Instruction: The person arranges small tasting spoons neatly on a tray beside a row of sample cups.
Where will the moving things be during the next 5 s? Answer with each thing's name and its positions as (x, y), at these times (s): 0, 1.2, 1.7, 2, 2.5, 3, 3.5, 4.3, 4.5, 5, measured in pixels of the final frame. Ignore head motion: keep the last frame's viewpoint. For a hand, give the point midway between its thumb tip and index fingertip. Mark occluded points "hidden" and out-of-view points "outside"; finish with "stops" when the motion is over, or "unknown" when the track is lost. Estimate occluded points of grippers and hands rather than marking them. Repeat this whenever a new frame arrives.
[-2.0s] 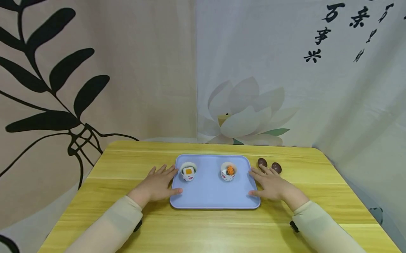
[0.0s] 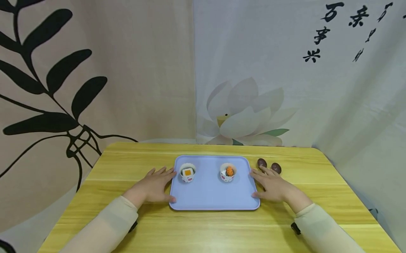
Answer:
right hand: (247, 183) (259, 175) (259, 173) (261, 171) (261, 173) (259, 176) (259, 177) (263, 173) (263, 172) (258, 168)

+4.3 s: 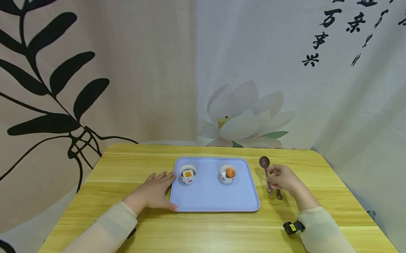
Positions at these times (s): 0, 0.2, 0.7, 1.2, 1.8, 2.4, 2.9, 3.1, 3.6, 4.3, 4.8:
small brown spoon: (266, 173) (267, 172) (263, 168) (255, 168) (235, 169) (221, 171) (212, 176) (210, 178) (207, 183) stops
right hand: (263, 175) (263, 174) (258, 170) (250, 169) (232, 170) (217, 172) (209, 177) (207, 179) (203, 185) stops

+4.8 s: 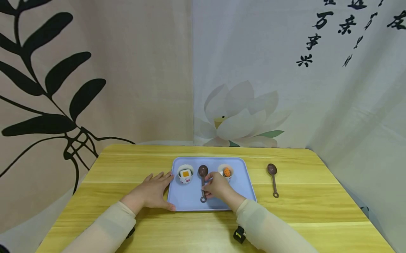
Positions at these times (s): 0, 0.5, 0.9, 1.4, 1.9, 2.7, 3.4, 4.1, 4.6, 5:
right hand: (200, 186) (200, 185) (200, 185) (204, 182) (213, 178) (237, 170) (260, 166) (269, 171) (272, 175) (271, 176)

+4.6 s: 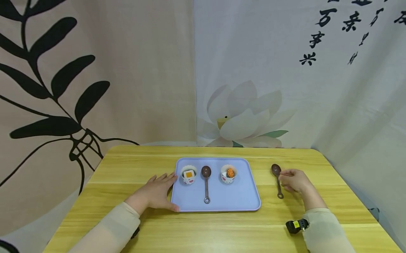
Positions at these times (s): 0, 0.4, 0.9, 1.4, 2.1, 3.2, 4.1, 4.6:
small brown spoon: (278, 180) (278, 179) (277, 179) (275, 179) (275, 180) (274, 177) (258, 178) (252, 179)
right hand: (276, 175) (275, 177) (274, 179) (271, 179) (271, 181) (270, 178) (254, 179) (248, 181)

